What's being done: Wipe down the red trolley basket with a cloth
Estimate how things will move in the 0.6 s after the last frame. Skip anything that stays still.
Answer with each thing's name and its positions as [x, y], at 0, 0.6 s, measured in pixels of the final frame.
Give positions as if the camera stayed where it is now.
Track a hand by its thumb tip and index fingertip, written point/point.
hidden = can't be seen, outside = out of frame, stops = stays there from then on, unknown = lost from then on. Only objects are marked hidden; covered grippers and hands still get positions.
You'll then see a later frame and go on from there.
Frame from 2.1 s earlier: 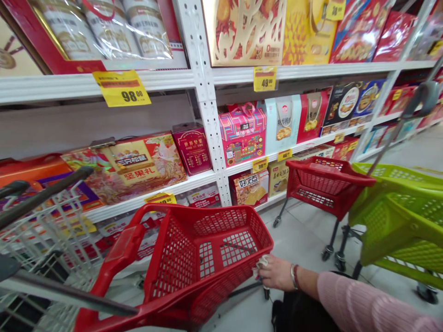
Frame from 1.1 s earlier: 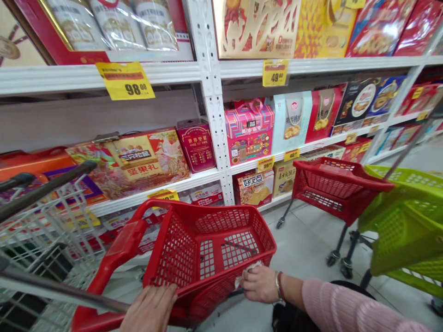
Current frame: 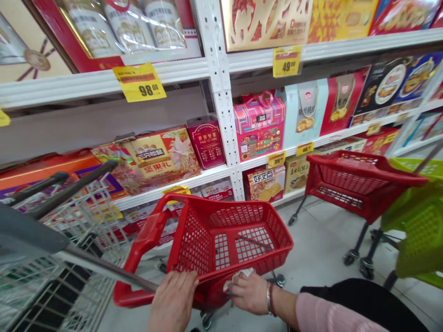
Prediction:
right hand: [234, 303]/[235, 299] [222, 305]/[225, 299]

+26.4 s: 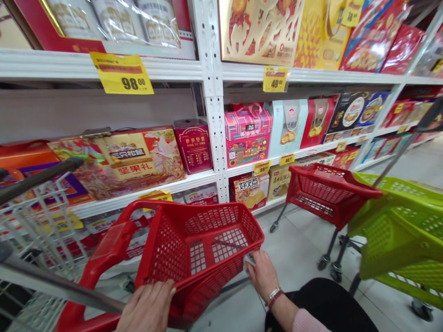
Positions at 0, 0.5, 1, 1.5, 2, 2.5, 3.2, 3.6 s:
small white cloth: [248, 262] [250, 260] [252, 258] [251, 257] [241, 265] [216, 283] [202, 297] [209, 289]
left hand: [160, 301]/[172, 284] [160, 301]/[171, 284] [164, 297]/[171, 282] [154, 300]/[167, 284] [159, 298]/[169, 283] [167, 299]/[174, 285] [178, 295]/[186, 282] [178, 293]/[184, 282]
right hand: [251, 263]/[248, 257] [252, 259]/[250, 259] [254, 259]/[251, 258] [255, 260]/[250, 260] [244, 266]/[242, 272] [220, 285]/[218, 290] [206, 299]/[204, 303] [212, 295]/[210, 299]

